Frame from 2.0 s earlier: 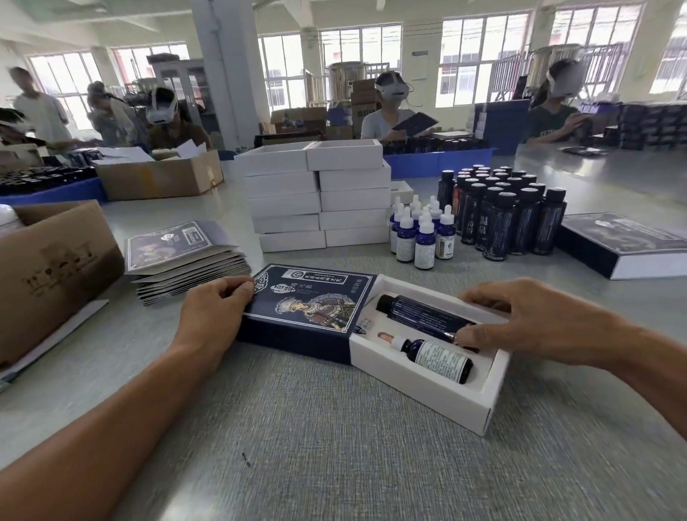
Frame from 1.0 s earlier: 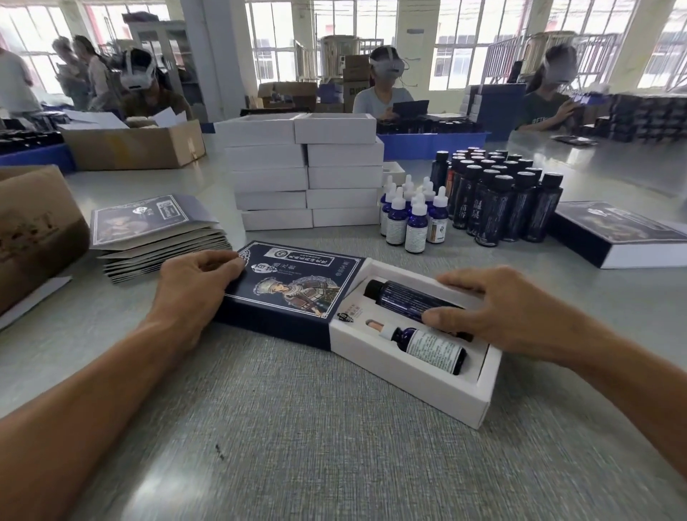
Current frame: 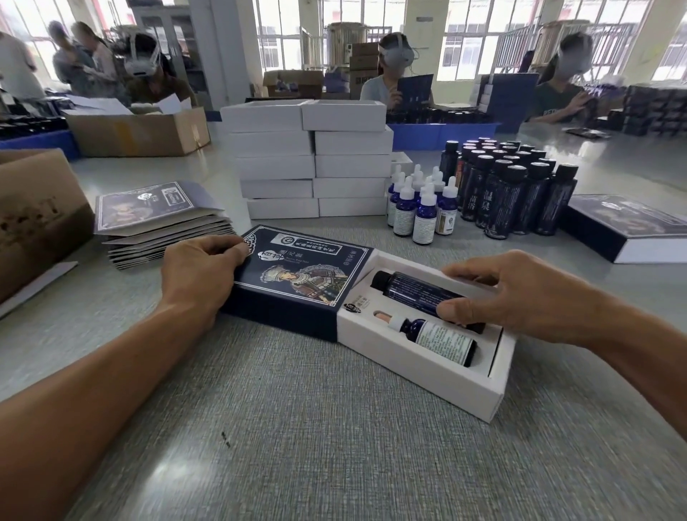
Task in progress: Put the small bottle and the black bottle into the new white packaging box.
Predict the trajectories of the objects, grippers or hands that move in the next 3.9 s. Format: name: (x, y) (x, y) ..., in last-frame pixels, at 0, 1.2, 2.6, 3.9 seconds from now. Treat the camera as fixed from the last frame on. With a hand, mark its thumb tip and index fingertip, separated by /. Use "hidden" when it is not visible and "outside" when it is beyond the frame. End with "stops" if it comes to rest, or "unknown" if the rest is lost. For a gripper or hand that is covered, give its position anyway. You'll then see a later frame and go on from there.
navy printed box sleeve: (297, 277) (304, 279) (320, 306) (342, 309)
white foam tray: (426, 335) (423, 339) (444, 316) (428, 315)
small blue dropper bottle: (436, 338) (436, 338) (432, 321) hidden
left hand: (249, 242)/(247, 240) (259, 241)/(261, 240) (290, 287)/(275, 243) (312, 302)/(300, 249)
right hand: (442, 310)/(431, 281) (436, 311)/(425, 272) (463, 284)/(464, 298) (426, 309)/(416, 303)

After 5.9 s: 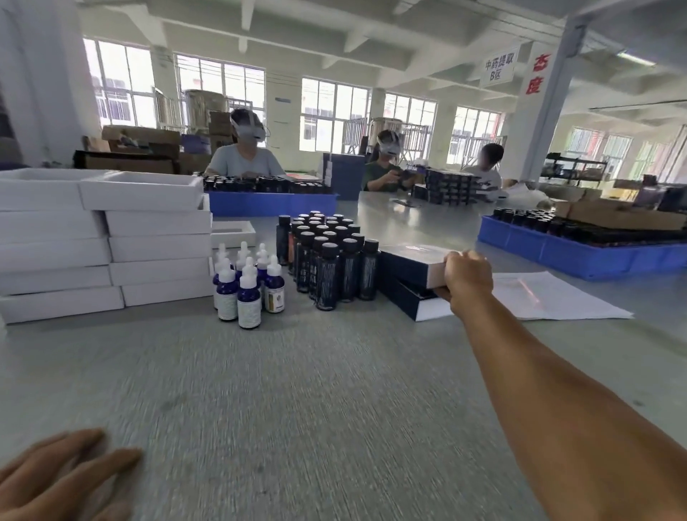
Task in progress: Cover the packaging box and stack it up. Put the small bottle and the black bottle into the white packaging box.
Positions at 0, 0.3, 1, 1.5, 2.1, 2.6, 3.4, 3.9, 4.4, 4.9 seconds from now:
white foam tray: (143, 191) (143, 191) (143, 191) (143, 191) (143, 191) (153, 191) (169, 370) (186, 436) (179, 434) (151, 447)
small blue dropper bottle: (274, 289) (274, 289) (274, 289) (274, 289) (276, 290) (271, 289) (287, 279) (193, 371) (154, 433) (179, 450)

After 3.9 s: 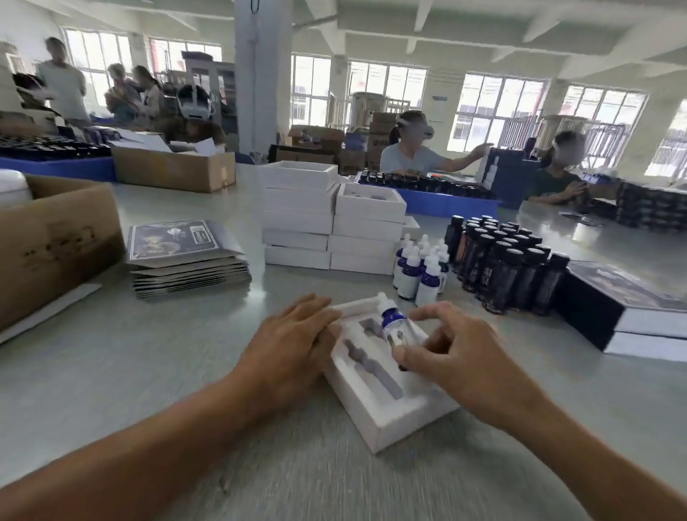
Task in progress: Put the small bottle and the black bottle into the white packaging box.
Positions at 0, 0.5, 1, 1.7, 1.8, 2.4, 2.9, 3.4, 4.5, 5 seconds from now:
white foam tray: (386, 376) (380, 373) (376, 372) (398, 368) (397, 366) (395, 370) (380, 371) (383, 373) hidden (443, 383)
small blue dropper bottle: (397, 330) (360, 367) (371, 385) (390, 371) (391, 372) (382, 379) (381, 382) (382, 389) (447, 400) (447, 400)
tall black bottle: (502, 283) (502, 283) (502, 283) (503, 280) (505, 280) (438, 304) (395, 342) (395, 352) (440, 360) (440, 360)
navy printed box sleeve: (179, 240) (179, 240) (179, 240) (179, 240) (179, 240) (179, 240) (179, 240) (179, 240) hidden (271, 351)
left hand: (336, 319)/(343, 301) (335, 326)/(341, 310) (365, 361)/(375, 349) (368, 363)/(390, 348) (369, 361)/(391, 350) (372, 353)/(383, 349) stops
right hand: (391, 348)/(401, 317) (372, 384)/(367, 350) (372, 379)/(367, 380) (484, 286)/(506, 306) (483, 286)/(508, 307) (425, 320)/(443, 314) (397, 355)/(402, 325) (401, 366)/(402, 338) unknown

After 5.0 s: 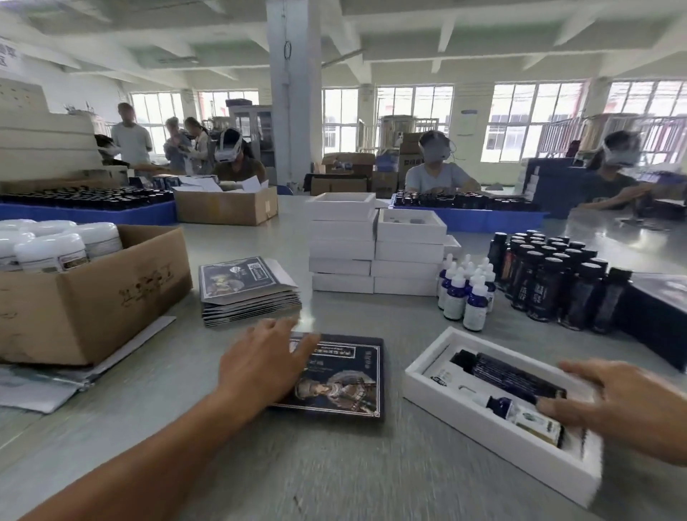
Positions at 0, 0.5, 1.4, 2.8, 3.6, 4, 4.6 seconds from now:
white foam tray: (502, 406) (501, 406) (499, 405) (474, 408) (487, 426) (504, 428) (524, 429)
navy printed box sleeve: (322, 373) (292, 374) (322, 354) (316, 348) (329, 358) (335, 360) (344, 372)
left hand: (319, 333)/(296, 319) (285, 344)/(262, 326) (306, 351)/(317, 306) (283, 322)/(287, 319) (306, 332)/(305, 324) (314, 338)/(314, 330) (346, 357)/(342, 329)
right hand: (530, 401)/(544, 365) (530, 398)/(548, 358) (528, 397)/(547, 373) (503, 402)/(522, 388) (516, 416)/(516, 396) (536, 418)/(523, 392) (548, 417)/(526, 366)

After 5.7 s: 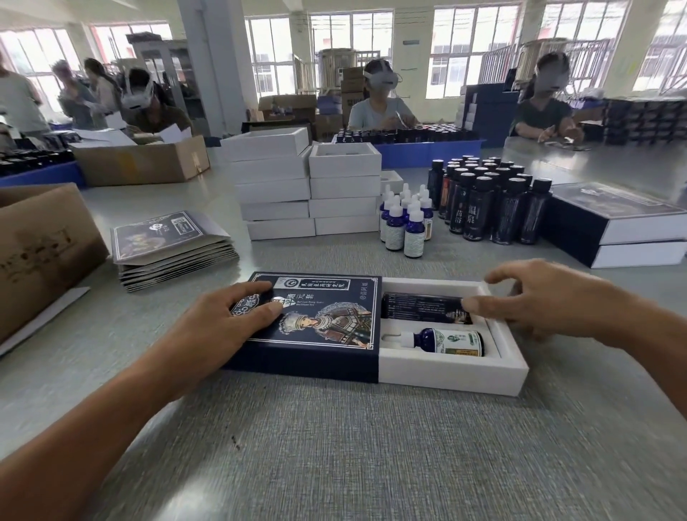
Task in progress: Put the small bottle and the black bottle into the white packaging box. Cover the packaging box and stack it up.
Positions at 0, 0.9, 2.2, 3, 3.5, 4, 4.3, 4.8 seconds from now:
white foam tray: (445, 336) (417, 331) (383, 329) (384, 327) hidden hidden hidden hidden
right hand: (465, 304)/(474, 287) (436, 307)/(429, 312) (408, 343)/(387, 328) (390, 338)/(378, 333) unknown

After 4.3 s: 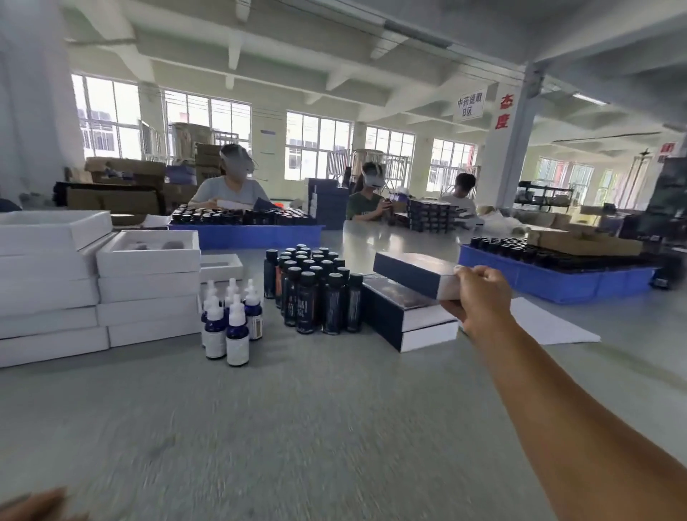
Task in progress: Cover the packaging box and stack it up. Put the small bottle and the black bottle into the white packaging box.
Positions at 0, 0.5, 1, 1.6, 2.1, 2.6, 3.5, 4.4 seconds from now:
small blue dropper bottle: (237, 338) (237, 338) (237, 338) (253, 353) (243, 390) (236, 388) (245, 386) (235, 350)
white foam tray: (48, 231) (48, 231) (48, 231) (48, 231) (48, 231) (41, 229) (59, 304) (188, 449)

